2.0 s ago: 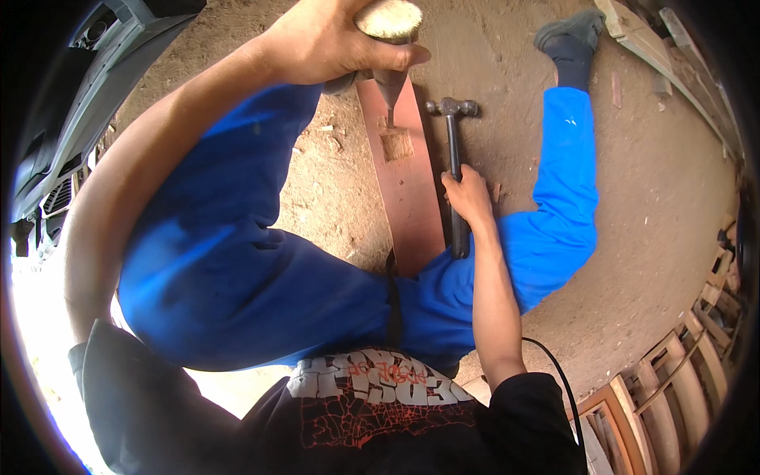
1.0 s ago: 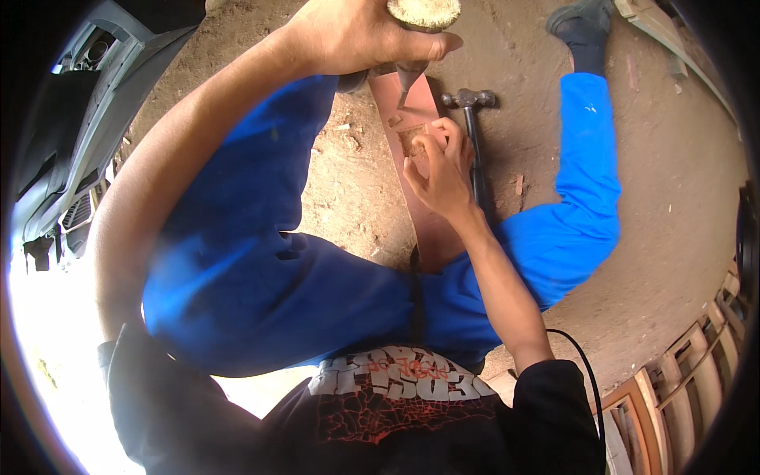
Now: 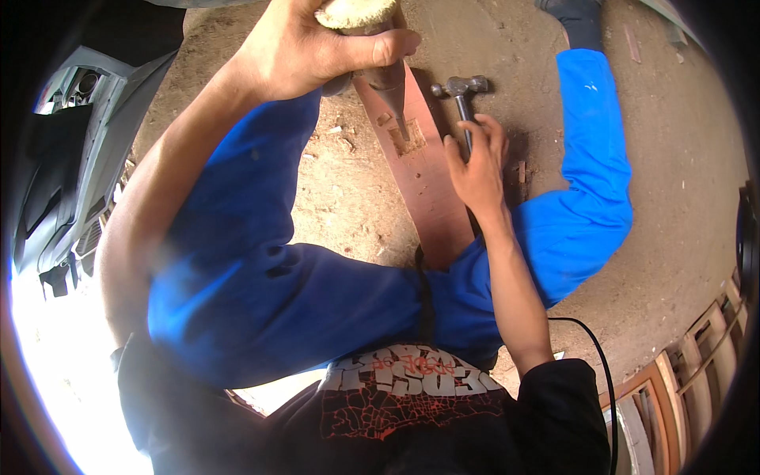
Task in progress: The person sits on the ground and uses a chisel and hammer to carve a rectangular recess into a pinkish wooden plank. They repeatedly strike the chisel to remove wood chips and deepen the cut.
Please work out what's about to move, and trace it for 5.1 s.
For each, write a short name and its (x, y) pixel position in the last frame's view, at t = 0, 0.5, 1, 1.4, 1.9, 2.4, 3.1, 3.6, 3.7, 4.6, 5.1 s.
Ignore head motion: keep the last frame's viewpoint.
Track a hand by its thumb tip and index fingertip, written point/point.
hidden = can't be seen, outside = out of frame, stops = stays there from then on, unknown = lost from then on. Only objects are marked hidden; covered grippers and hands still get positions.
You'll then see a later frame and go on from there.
chisel with frayed wooden handle: (382, 78) (370, 75) (393, 68) (383, 82) (388, 80) (394, 74) (375, 58) (371, 70) (380, 82) (383, 109) (391, 87)
ball-peen hammer: (471, 145) (472, 146) (470, 148) (468, 147) (467, 147) (467, 147) (469, 148) (468, 148) (471, 148) (471, 150) (525, 169)
left hand: (403, 49)/(376, 26) (396, 60)/(359, 22) (407, 66)/(410, 25) (410, 82)/(396, 41) (428, 50)/(395, 32) (424, 41)/(401, 33) (369, 61)/(387, 30) (359, 100)/(396, 75) (369, 116)/(413, 98) (376, 141)/(409, 126) (400, 121)/(418, 100)
right hand: (448, 144)/(464, 125) (458, 150)/(477, 136) (464, 148)/(477, 139) (460, 149)/(472, 143) (459, 148)/(471, 143) (459, 147)/(471, 144) (459, 149)/(472, 146) (457, 146)/(471, 148) (457, 146)/(471, 147) (463, 149)/(475, 153) (526, 134)/(522, 167)

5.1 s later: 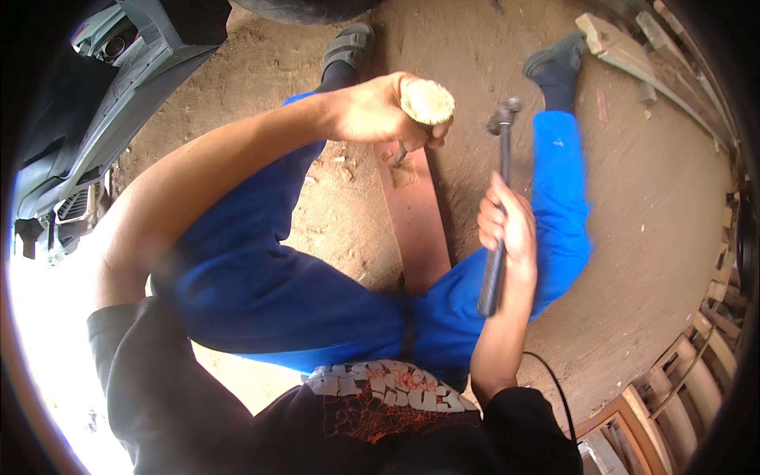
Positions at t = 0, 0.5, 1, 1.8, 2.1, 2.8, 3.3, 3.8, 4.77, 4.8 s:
chisel with frayed wooden handle: (416, 125) (425, 133) (425, 133) (408, 130) (415, 126) (386, 93) (372, 97) (384, 99) (393, 122) (401, 130)
ball-peen hammer: (501, 202) (575, 224) (721, 314) (540, 236) (556, 202) (505, 222) (471, 269) (461, 274) (467, 266) (468, 266)
left hand: (417, 151)/(434, 137) (435, 157)/(452, 148) (434, 151)/(452, 141) (424, 142)/(442, 126) (432, 134)/(445, 118) (408, 82)/(410, 70) (375, 67)/(376, 58) (409, 51)/(392, 64) (429, 106)/(413, 117) (435, 123)/(417, 127)
right hand: (504, 175)/(499, 201) (583, 250)/(534, 305) (714, 322)/(625, 372) (573, 218)/(533, 282) (577, 177)/(524, 244) (524, 204)/(498, 247) (471, 244)/(467, 271) (452, 257)/(453, 270) (460, 250)/(455, 262) (460, 250)/(456, 262)

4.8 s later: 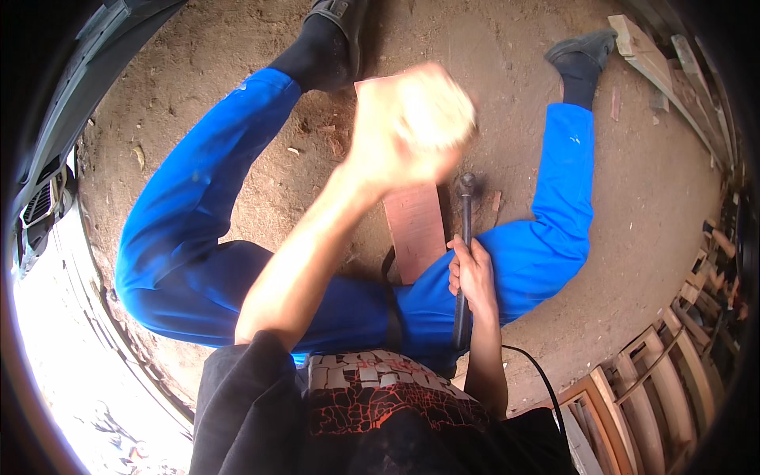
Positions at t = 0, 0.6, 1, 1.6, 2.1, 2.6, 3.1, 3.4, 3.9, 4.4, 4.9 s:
chisel with frayed wooden handle: (427, 116) (449, 190) (445, 189) (440, 155) (441, 149) (442, 155) (439, 154) (438, 154) (425, 140) (430, 134) (426, 126)
ball-peen hammer: (464, 255) (464, 283) (466, 285) (588, 302) (567, 323) (606, 359) (605, 359) (540, 309) (569, 302) (638, 381) (569, 275)
left hand: (474, 115)/(448, 116) (501, 237)/(508, 212) (500, 234)/(498, 211) (500, 182)/(496, 151) (503, 180)/(500, 148) (501, 187)/(502, 148) (500, 181)/(497, 148) (502, 177)/(498, 150) (499, 151)/(487, 127) (497, 133)/(483, 113) (503, 127)/(492, 106)
right hand: (458, 238)/(452, 249) (462, 244)/(458, 260) (469, 242)/(463, 257) (596, 315)/(551, 308) (575, 355)/(532, 338) (609, 383)/(565, 358) (605, 385)/(562, 359) (552, 349)/(521, 347) (601, 334)/(548, 343) (663, 388)/(589, 368) (625, 300)/(555, 322)

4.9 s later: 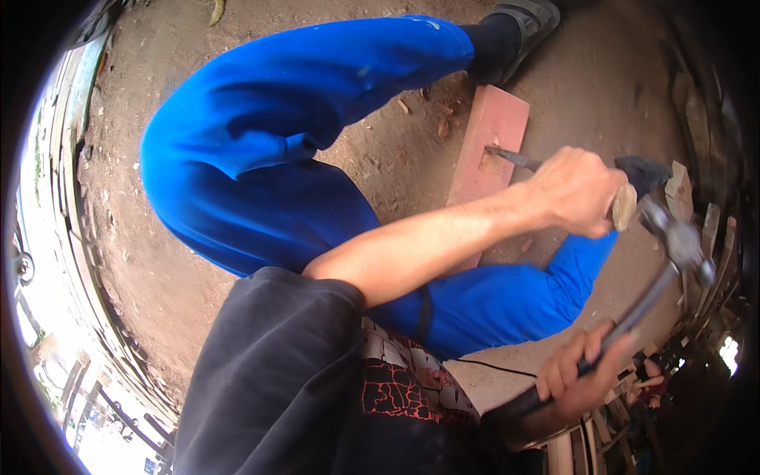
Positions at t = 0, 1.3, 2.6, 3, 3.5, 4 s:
chisel with frayed wooden handle: (558, 178) (562, 91) (581, 174) (574, 168) (562, 191) (565, 172)
ball-peen hammer: (617, 330) (488, 295) (480, 286) (522, 289) (590, 335) (634, 398)
left hand: (608, 219)/(609, 201) (610, 46)/(590, 49) (597, 174)/(588, 168) (597, 179)/(591, 180) (602, 225)/(602, 211) (616, 206)/(614, 189)
right hand: (641, 354)/(599, 355) (501, 285)/(476, 303) (488, 263)/(470, 279) (538, 279)/(507, 298) (609, 360)/(564, 359) (646, 402)/(611, 394)

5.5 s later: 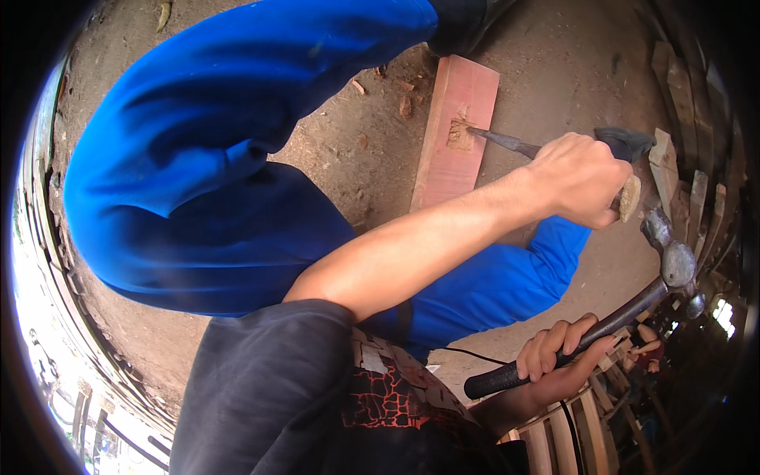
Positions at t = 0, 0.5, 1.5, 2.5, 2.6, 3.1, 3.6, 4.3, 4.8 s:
chisel with frayed wooden handle: (549, 158) (546, 156) (536, 167) (533, 163) (540, 154) (566, 177) (544, 167) stops
ball-peen hammer: (603, 329) (608, 335) (593, 363) (615, 364) (623, 379) (588, 344) (591, 338) (586, 334) (590, 348)
left hand: (602, 205)/(605, 183) (599, 201)/(602, 180) (582, 218)/(594, 199) (595, 198)/(597, 179) (598, 197)/(600, 178) (609, 237)/(618, 221) (595, 214)/(600, 197) stops
right hand: (619, 342)/(572, 345) (626, 348)/(577, 347) (606, 382)/(559, 373) (637, 369)/(590, 361) (628, 354)/(582, 349) (610, 348)/(567, 355) (612, 345)/(570, 350) (599, 355)/(550, 350) (612, 371)/(562, 367)

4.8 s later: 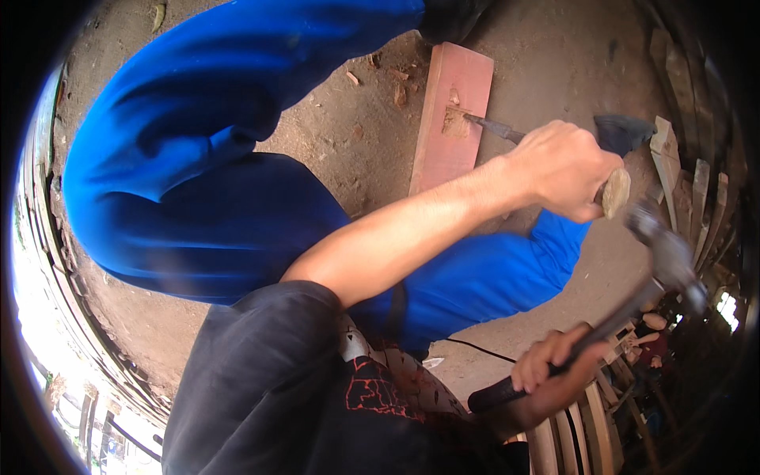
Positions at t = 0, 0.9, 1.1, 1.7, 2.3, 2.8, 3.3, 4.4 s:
chisel with frayed wooden handle: (540, 150) (546, 146) (543, 144) (544, 125) (545, 135) (551, 130) (547, 137) (541, 135)
ball-peen hammer: (594, 337) (615, 337) (617, 337) (637, 364) (641, 336) (644, 358) (648, 356) (618, 375)
left hand: (599, 196)/(602, 180) (602, 193)/(606, 174) (600, 190)/(604, 173) (614, 161)/(613, 146) (610, 177)/(613, 159) (610, 172)/(610, 154) (609, 188)/(613, 173) (604, 176)/(607, 160)
right hand: (616, 361)/(565, 357) (633, 346)/(584, 350) (636, 349)/(584, 351) (669, 367)/(616, 352) (677, 341)/(628, 353) (681, 330)/(630, 336) (672, 357)/(629, 360) (656, 347)/(605, 349)

